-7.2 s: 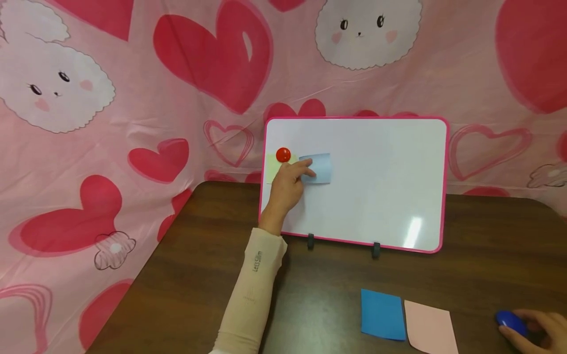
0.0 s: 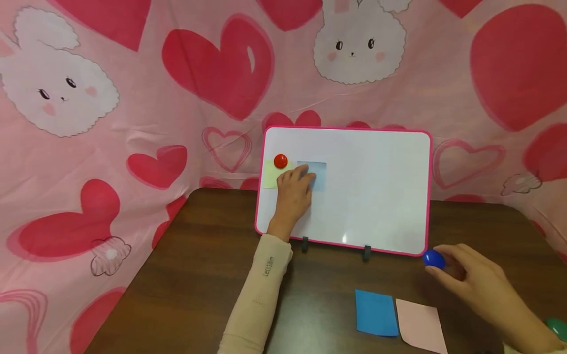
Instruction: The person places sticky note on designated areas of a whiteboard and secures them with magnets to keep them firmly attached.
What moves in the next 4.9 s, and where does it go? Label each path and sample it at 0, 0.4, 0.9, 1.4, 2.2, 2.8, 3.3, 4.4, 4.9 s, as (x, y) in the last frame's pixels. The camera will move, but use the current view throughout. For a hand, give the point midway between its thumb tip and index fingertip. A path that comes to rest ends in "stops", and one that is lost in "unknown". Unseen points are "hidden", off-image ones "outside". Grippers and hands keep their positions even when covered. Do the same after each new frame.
round blue magnet: (434, 260) (410, 249) (388, 226) (375, 209) (354, 193) (343, 182) (334, 173) (313, 159) (311, 162)
right hand: (433, 267) (412, 254) (389, 232) (377, 213) (354, 198) (343, 185) (334, 175) (315, 160) (311, 161)

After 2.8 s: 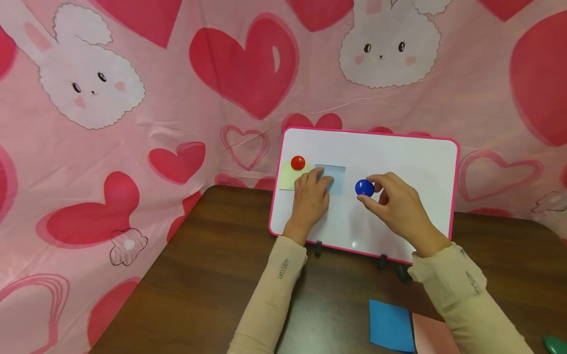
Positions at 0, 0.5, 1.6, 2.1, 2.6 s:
round blue magnet: (364, 188) (355, 178) (333, 163) (330, 166) hidden
right hand: (364, 192) (355, 180) (334, 164) (330, 165) unknown

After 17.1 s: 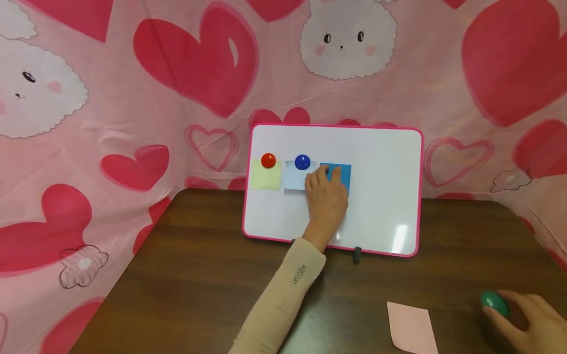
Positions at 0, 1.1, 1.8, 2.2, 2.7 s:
round green magnet: (494, 304) (422, 238) (394, 209) (375, 197) (364, 174)
right hand: (494, 300) (424, 243) (396, 216) (376, 203) (363, 179)

